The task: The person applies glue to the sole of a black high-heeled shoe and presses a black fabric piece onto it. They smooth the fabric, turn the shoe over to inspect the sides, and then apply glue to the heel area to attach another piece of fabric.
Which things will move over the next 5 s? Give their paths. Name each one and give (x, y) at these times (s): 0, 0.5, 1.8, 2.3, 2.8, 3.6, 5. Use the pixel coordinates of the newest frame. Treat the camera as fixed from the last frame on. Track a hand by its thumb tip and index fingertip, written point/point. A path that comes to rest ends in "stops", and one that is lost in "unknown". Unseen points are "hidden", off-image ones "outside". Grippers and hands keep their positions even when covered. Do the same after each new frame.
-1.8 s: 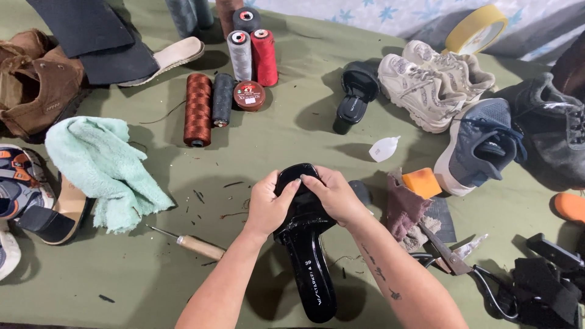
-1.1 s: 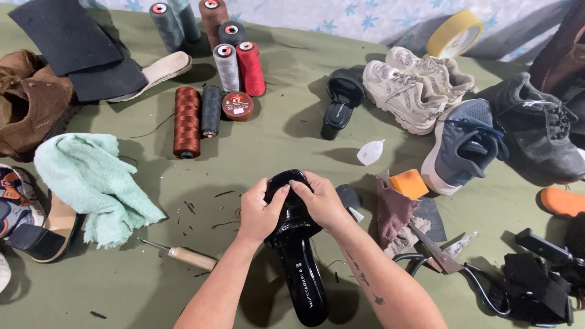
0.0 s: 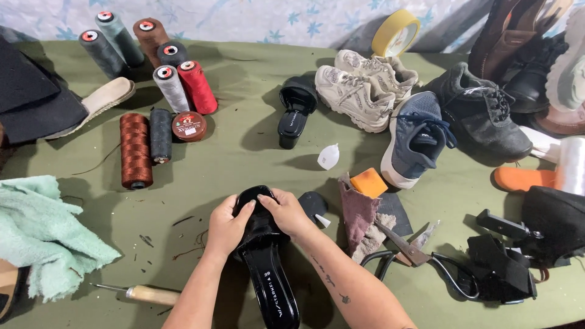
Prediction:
glossy black high-heeled sandal: (265, 256) (264, 252) (262, 258) (263, 259) (271, 258) (271, 251) (281, 244)
right hand: (256, 197)/(252, 203) (257, 195)/(254, 203) (259, 196)/(255, 200) (260, 198)/(258, 202) (273, 196)/(269, 200) (272, 201)/(270, 206) (293, 181)/(288, 185)

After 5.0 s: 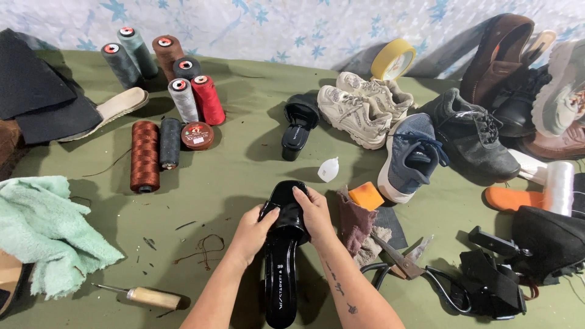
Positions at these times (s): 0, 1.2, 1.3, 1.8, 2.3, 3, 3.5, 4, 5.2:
glossy black high-heeled sandal: (282, 249) (266, 231) (267, 232) (274, 222) (274, 220) (275, 220) (278, 220) (280, 223) (272, 239)
left hand: (283, 209)/(286, 212) (251, 195)/(252, 202) (253, 195)/(253, 200) (269, 210)/(262, 192) (269, 210)/(267, 207) (268, 212)/(266, 205) (269, 214)/(268, 209) (274, 217)/(269, 204) (267, 200)/(264, 204)
right hand: (296, 189)/(291, 192) (261, 227)/(264, 215) (259, 223)/(264, 215) (270, 209)/(274, 205) (274, 212)/(275, 204) (273, 211)/(270, 212) (284, 212)/(286, 212) (287, 211)/(287, 214) (274, 220)/(273, 211)

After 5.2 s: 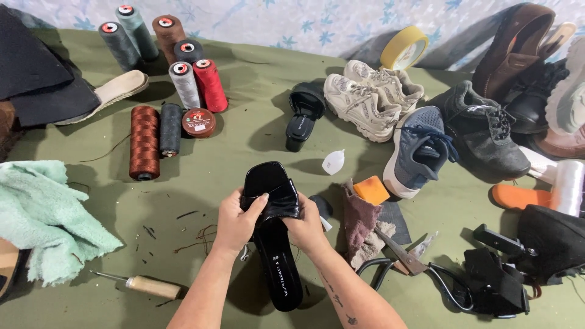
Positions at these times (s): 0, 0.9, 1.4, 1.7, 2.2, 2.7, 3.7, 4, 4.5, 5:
left hand: (268, 192)/(266, 196) (269, 192)/(266, 196) (262, 191)/(258, 196) (266, 196)/(265, 197) (267, 197)/(266, 195) (273, 182)/(260, 178) (272, 180)/(270, 178) stops
right hand: (276, 212)/(274, 204) (277, 211)/(275, 203) (283, 185)/(274, 181) (262, 184)/(264, 180) (267, 182)/(268, 181) (273, 187)/(274, 184) (275, 188)/(275, 190) (271, 189)/(271, 191) (269, 189)/(268, 190) (265, 195)/(263, 201)

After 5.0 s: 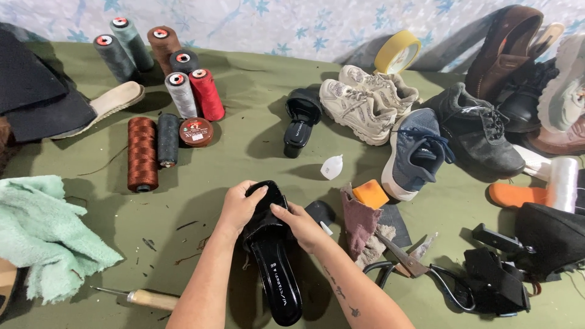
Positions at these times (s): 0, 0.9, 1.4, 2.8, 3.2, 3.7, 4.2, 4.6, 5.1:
glossy black high-heeled sandal: (271, 249) (264, 233) (236, 235) (170, 236) (186, 236) (91, 295) outside outside outside
tangled brown thread scraps: (197, 249) (197, 249) (197, 249) (197, 249) (197, 249) (197, 249) (234, 272) (227, 315) (271, 297)
left hand: (268, 190)/(267, 189) (279, 239)/(250, 201) (228, 226)/(246, 207) (145, 236)/(201, 195) (176, 228)/(217, 196) (63, 317)/(132, 239) outside outside/(35, 311) outside/(100, 273)
right hand: (264, 203)/(262, 209) (308, 210)/(296, 188) (292, 232)/(282, 212) unknown

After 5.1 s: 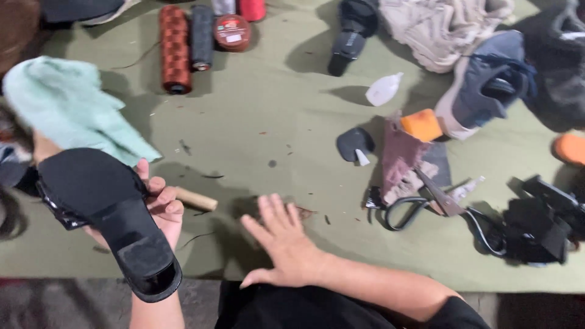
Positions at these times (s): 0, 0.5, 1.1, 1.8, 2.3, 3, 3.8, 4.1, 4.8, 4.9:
glossy black high-heeled sandal: (113, 218) (269, 155) (313, 151) (298, 146) stops
rounded black fabric piece: (355, 143) (355, 143) (355, 143) (349, 147) (354, 152) (429, 199) stops
small white glue cap: (362, 157) (362, 157) (362, 157) (362, 157) (362, 157) (362, 157) (364, 185) (365, 198) (368, 150) (369, 150)
tangled brown thread scraps: (302, 214) hidden hidden (288, 223) stops
left hand: (89, 225)/(142, 164) (258, 136)/(294, 123) (317, 210)/(303, 172) (325, 206)/(301, 175) (309, 246)/(286, 199) (341, 273)/(331, 226) (291, 286)/(288, 256) (360, 265)/(359, 210) (309, 255)/(309, 247) (300, 245)/(299, 243)
right hand: (245, 279)/(248, 211) (276, 244)/(304, 177) (305, 214)/(322, 178) (349, 168)/(359, 147) (357, 161)/(364, 135) (425, 208)/(430, 200) (366, 196)/(354, 189) (360, 200)/(358, 190) (363, 157)/(361, 135) (348, 177)/(357, 144)

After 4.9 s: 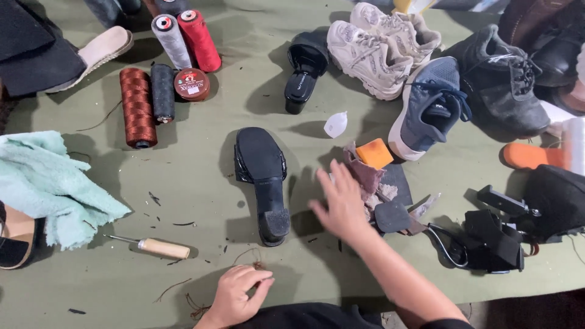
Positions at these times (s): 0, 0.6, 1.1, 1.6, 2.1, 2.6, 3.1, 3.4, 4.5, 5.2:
small white glue bottle: (335, 124) (335, 124) (335, 124) (335, 124) (338, 131) (359, 195) (352, 192) (346, 197) (320, 204) (320, 204)
small black heel patch: (344, 228) (344, 228) (344, 228) (344, 228) (344, 228) (344, 224) hidden hidden (249, 223) (251, 224)
tangled brown thread scraps: (250, 259) (253, 258) (265, 267) (262, 265) (258, 263) (253, 261) stops
left hand: (272, 279)/(271, 277) (263, 267)/(262, 267) (267, 262)/(262, 257) (292, 237)/(281, 208) (297, 237)/(282, 208) (345, 258)/(354, 246) (348, 245)/(350, 228) (346, 243)/(342, 238) (249, 231)/(242, 211) (250, 231)/(245, 213)
right hand: (316, 204)/(319, 173) (281, 314)/(278, 259) (312, 246)/(310, 246) (334, 171)/(343, 158) (330, 137)/(342, 118) (349, 202)/(362, 182) (355, 194)/(350, 180) (349, 199)/(351, 188) (314, 213)/(318, 189) (314, 212)/(318, 192)

